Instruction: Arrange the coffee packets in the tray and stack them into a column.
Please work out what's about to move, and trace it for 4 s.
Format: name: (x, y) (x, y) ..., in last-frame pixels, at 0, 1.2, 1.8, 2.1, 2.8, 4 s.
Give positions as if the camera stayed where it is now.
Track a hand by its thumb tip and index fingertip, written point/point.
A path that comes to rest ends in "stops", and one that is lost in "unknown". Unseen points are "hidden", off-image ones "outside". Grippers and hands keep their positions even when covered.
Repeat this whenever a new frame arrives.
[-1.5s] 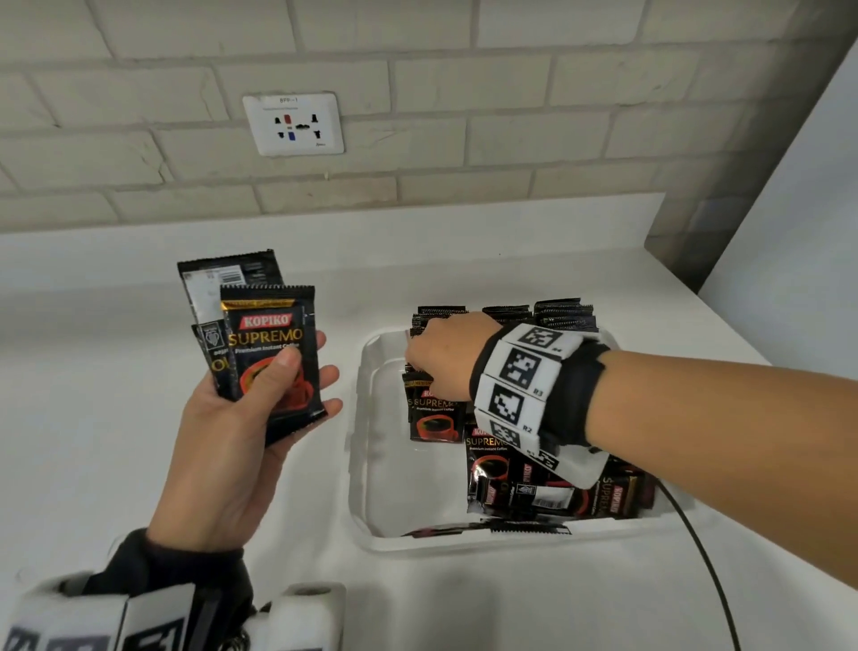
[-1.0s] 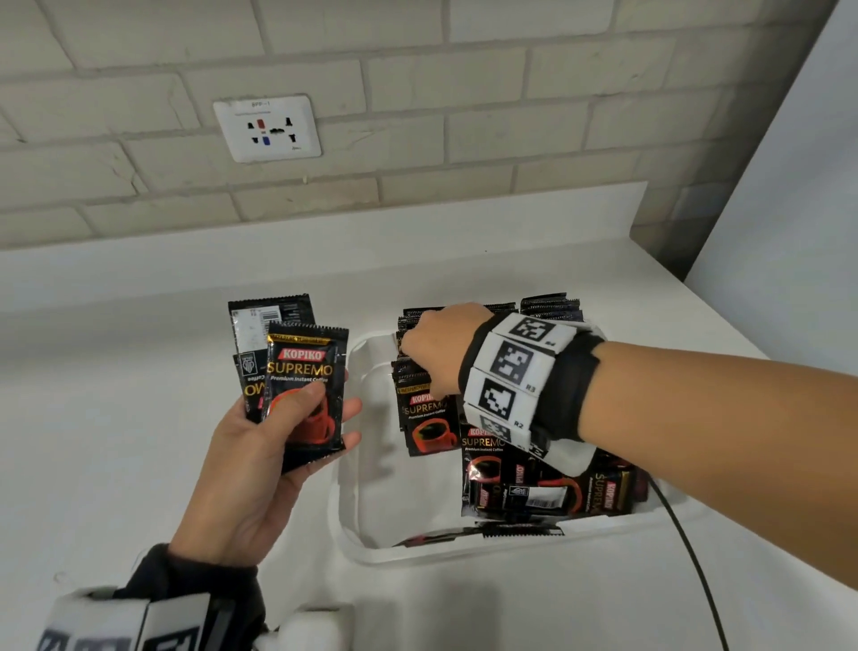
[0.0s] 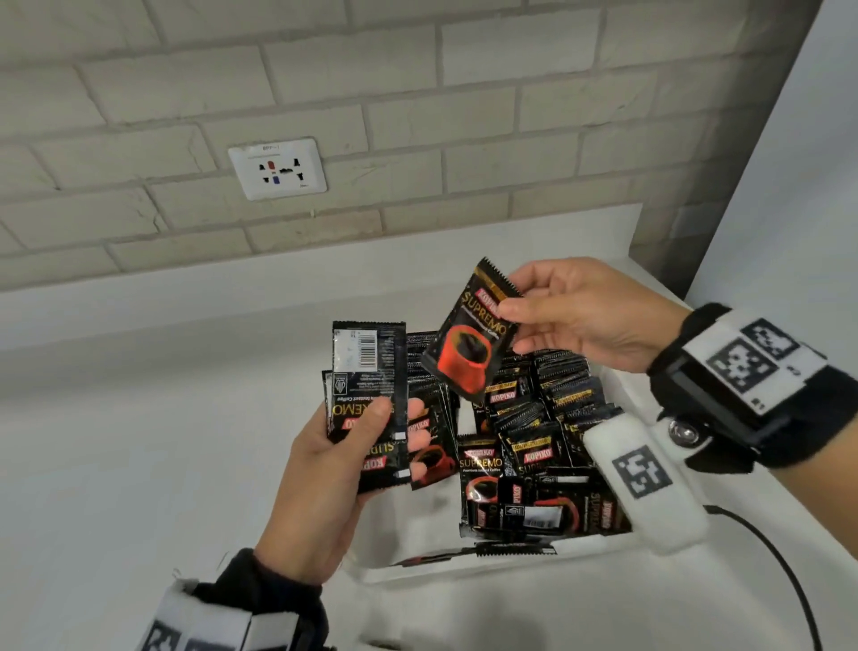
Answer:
black Kopiko coffee packet: (473, 332) (500, 394) (458, 407) (440, 403) (413, 409) (426, 487)
small bunch of black coffee packets: (369, 400) (351, 397) (375, 395) (362, 393) (344, 386) (348, 411)
left hand: (392, 404)/(406, 392) (411, 404)/(388, 360) (447, 412)/(426, 361) (427, 404)/(408, 359) (388, 399)/(367, 360) (343, 413)/(349, 405)
right hand: (493, 316)/(487, 304) (473, 342)/(491, 333) (447, 348)/(484, 354) (446, 355)/(478, 362) (404, 398)/(388, 356) (430, 397)/(440, 377)

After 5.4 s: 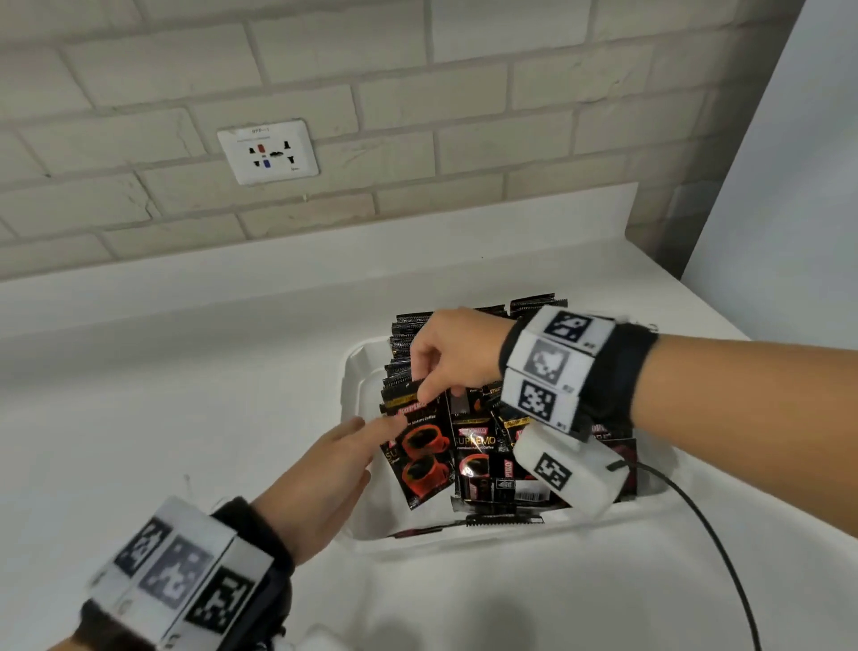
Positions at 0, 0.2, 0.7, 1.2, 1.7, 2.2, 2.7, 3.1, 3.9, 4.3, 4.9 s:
small bunch of black coffee packets: (416, 430) (416, 455) (422, 443) (421, 443) (426, 440) (425, 456) (435, 471) stops
black Kopiko coffee packet: (476, 458) (476, 458) (476, 458) (476, 458) (482, 449) (459, 342) (616, 337) (706, 445) (744, 383) (532, 440) (413, 425)
bunch of black coffee packets: (516, 494) (516, 494) (516, 494) (516, 494) (516, 494) (516, 494) (516, 494) (532, 495) (474, 407) (477, 455) (401, 443)
black Kopiko coffee packet: hidden hidden hidden hidden hidden hidden hidden hidden (487, 317) (494, 357) (374, 338)
left hand: (411, 428)/(419, 424) (438, 475)/(421, 442) (417, 470)/(405, 401) (411, 477)/(401, 408) (422, 470)/(407, 396) (420, 471)/(416, 398) (529, 531)/(520, 444) (522, 488)/(533, 421) (493, 398)/(476, 364) (493, 418)/(496, 408) (433, 448)/(416, 378)
right hand: (407, 399)/(411, 387) (410, 419)/(415, 406) (448, 360)/(437, 356) (459, 403)/(462, 404) (469, 404)/(458, 388) (464, 301)/(444, 297) (631, 272)/(631, 281) (807, 463)/(743, 388) (823, 395)/(766, 339) (513, 398)/(517, 377) (542, 406)/(531, 411)

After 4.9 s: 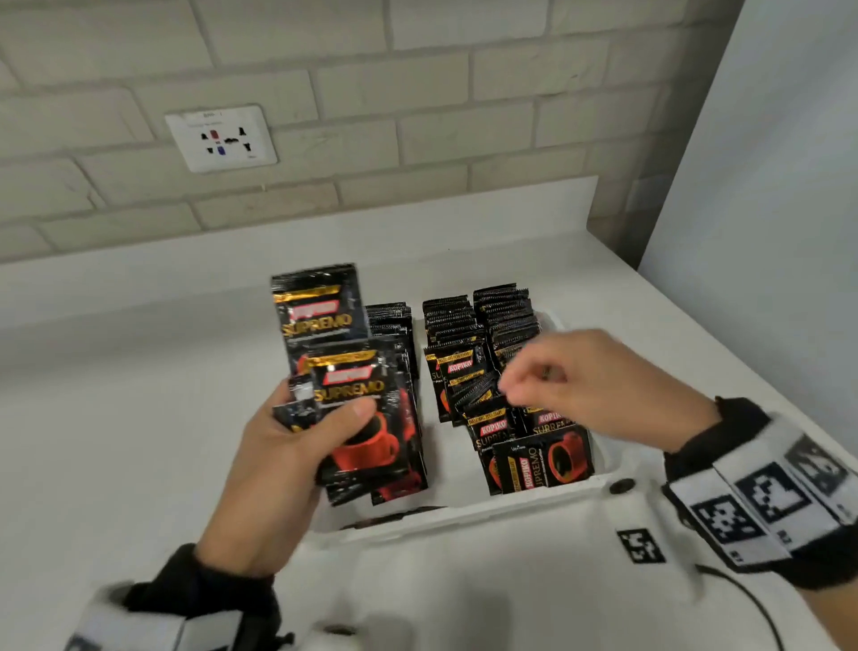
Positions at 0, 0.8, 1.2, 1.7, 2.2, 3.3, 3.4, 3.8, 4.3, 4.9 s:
black Kopiko coffee packet: (358, 411) (309, 430) (295, 422) (259, 421) (234, 427) (275, 428) (268, 426) (289, 423) (298, 430) (415, 427)
bunch of black coffee packets: (346, 430) (293, 446) (277, 435) (245, 438) (222, 447) (259, 444) (254, 442) (272, 438) (279, 441) (407, 445)
black Kopiko coffee packet: (542, 460) (525, 443) (529, 316) (471, 342) (395, 455) (385, 460) (385, 460) (385, 460) (385, 460) hidden
black Kopiko coffee packet: (323, 326) (271, 343) (251, 336) (205, 333) (180, 346) (238, 351) (234, 350) (254, 342) (263, 345) (402, 361)
left hand: (381, 434)/(370, 367) (326, 466)/(328, 387) (311, 441)/(313, 395) (283, 443)/(285, 372) (253, 437)/(259, 384) (283, 428)/(292, 390) (281, 430)/(291, 388) (298, 470)/(312, 389) (304, 481)/(315, 393) (438, 435)/(454, 427)
right hand: (498, 392)/(489, 397) (500, 427)/(521, 420) (537, 288)/(520, 296) (473, 344)/(438, 279) (394, 429)/(369, 435) (409, 393)/(364, 381) (443, 340)/(415, 329) (524, 396)/(500, 380) (538, 446)/(501, 435) (527, 467)/(543, 470)

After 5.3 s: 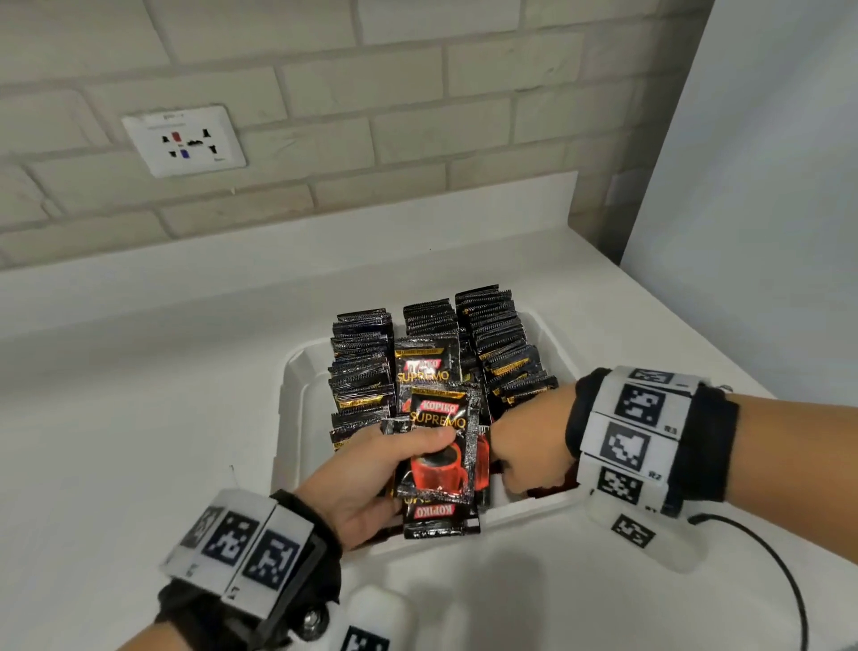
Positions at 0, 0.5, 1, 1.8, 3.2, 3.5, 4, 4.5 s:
black Kopiko coffee packet: (438, 442) (426, 416) (399, 424) (446, 425) (471, 417) (468, 460) (455, 506) (465, 428)
bunch of black coffee packets: (432, 459) (420, 437) (404, 448) (401, 459) (398, 445) (396, 465) (379, 496) (282, 449)
black Kopiko coffee packet: (485, 450) (470, 428) (462, 419) hidden hidden hidden hidden (464, 452)
black Kopiko coffee packet: (428, 376) (409, 358) (372, 358) (362, 357) (335, 347) (352, 357) (360, 373) (224, 332)
left hand: (462, 447)/(471, 443) (444, 420)/(451, 412) (419, 418)/(427, 391) (408, 419)/(416, 385) (421, 401)/(427, 370) (433, 427)/(433, 394) (423, 457)/(421, 419) (308, 399)/(315, 373)
right hand: (501, 474)/(523, 482) (487, 449)/(518, 458) (491, 434)/(490, 451) (453, 419)/(449, 386) (465, 425)/(467, 408) (449, 458)/(441, 411) (435, 450)/(430, 335) (449, 387)/(430, 370)

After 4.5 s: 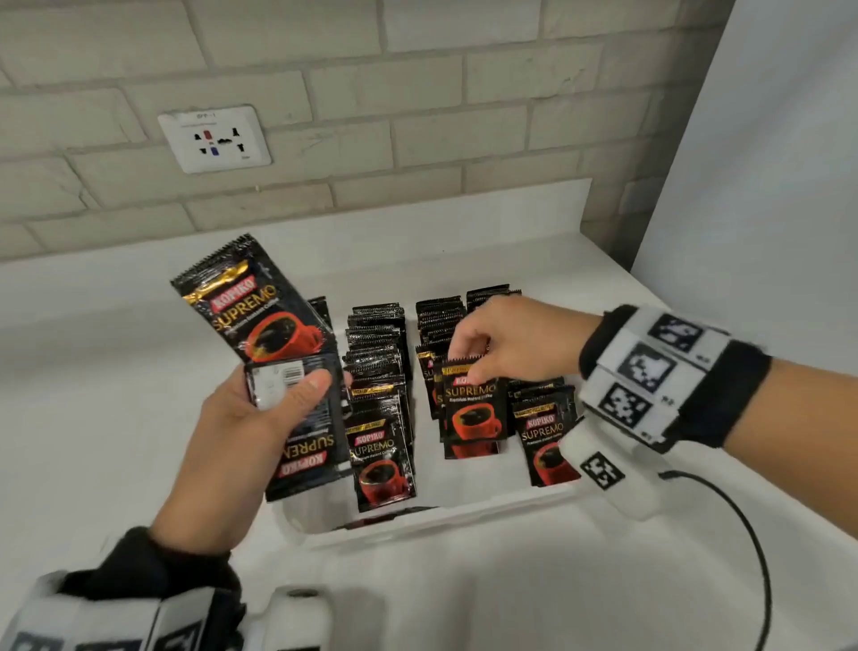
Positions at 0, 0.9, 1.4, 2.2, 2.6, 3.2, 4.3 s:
black Kopiko coffee packet: (473, 400) (461, 447) (461, 447) (461, 447) (461, 447) (461, 447) hidden
bunch of black coffee packets: (300, 423) (338, 451) (406, 480) (384, 408) (356, 405) (288, 366) (296, 393)
black Kopiko coffee packet: (252, 311) (314, 341) (410, 367) (454, 369) (458, 322) (457, 396) (468, 442)
left hand: (326, 378)/(333, 355) (370, 415)/(376, 389) (448, 450)/(446, 426) (411, 378)/(422, 361) (393, 380)/(381, 344) (312, 337)/(312, 316) (324, 368)/(327, 342)
right hand: (458, 377)/(440, 361) (442, 379)/(428, 343) (389, 335)/(395, 311) (451, 325)/(441, 324) (455, 287)/(455, 276) (442, 363)/(449, 357) (459, 416)/(448, 371)

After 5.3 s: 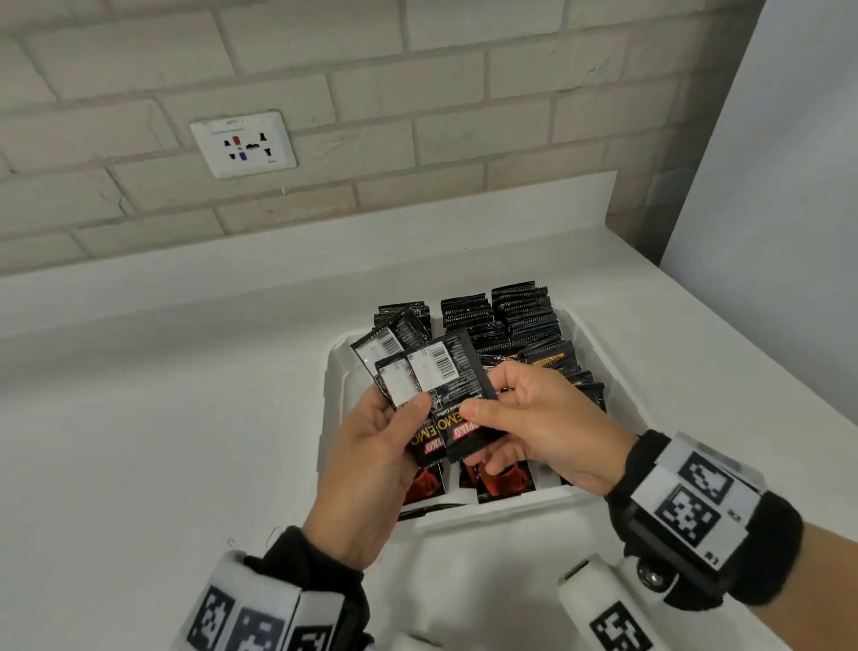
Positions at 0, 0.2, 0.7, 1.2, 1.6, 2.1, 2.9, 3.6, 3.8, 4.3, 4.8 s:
bunch of black coffee packets: (426, 389) (429, 396) (437, 403) (434, 402) (434, 399) (414, 410) (406, 397) (290, 387) (288, 388) (334, 390) (352, 389)
black Kopiko coffee packet: hidden hidden (484, 397) (543, 366) (522, 380) (553, 409) (508, 439) (496, 461) (494, 462) (497, 430) (506, 447)
black Kopiko coffee packet: hidden hidden hidden (455, 395) (461, 378) (480, 391) (452, 411) (338, 388) (339, 391) (381, 397) (405, 398)
left hand: (428, 397)/(438, 359) (428, 404)/(440, 373) (451, 423)/(458, 389) (449, 423)/(457, 394) (454, 422)/(458, 392) (441, 401)/(455, 385) (481, 436)/(465, 390) (360, 411)/(348, 371) (370, 413)/(350, 374) (376, 412)/(385, 411) (397, 411)/(403, 392)
right hand: (453, 406)/(462, 401) (453, 412)/(454, 394) (464, 412)/(452, 392) (529, 383)/(506, 361) (491, 398)/(477, 367) (505, 384)/(511, 365) (501, 378)/(485, 335) (498, 432)/(500, 421) (485, 456)/(506, 428) (482, 414)/(497, 387) (467, 346)/(489, 334)

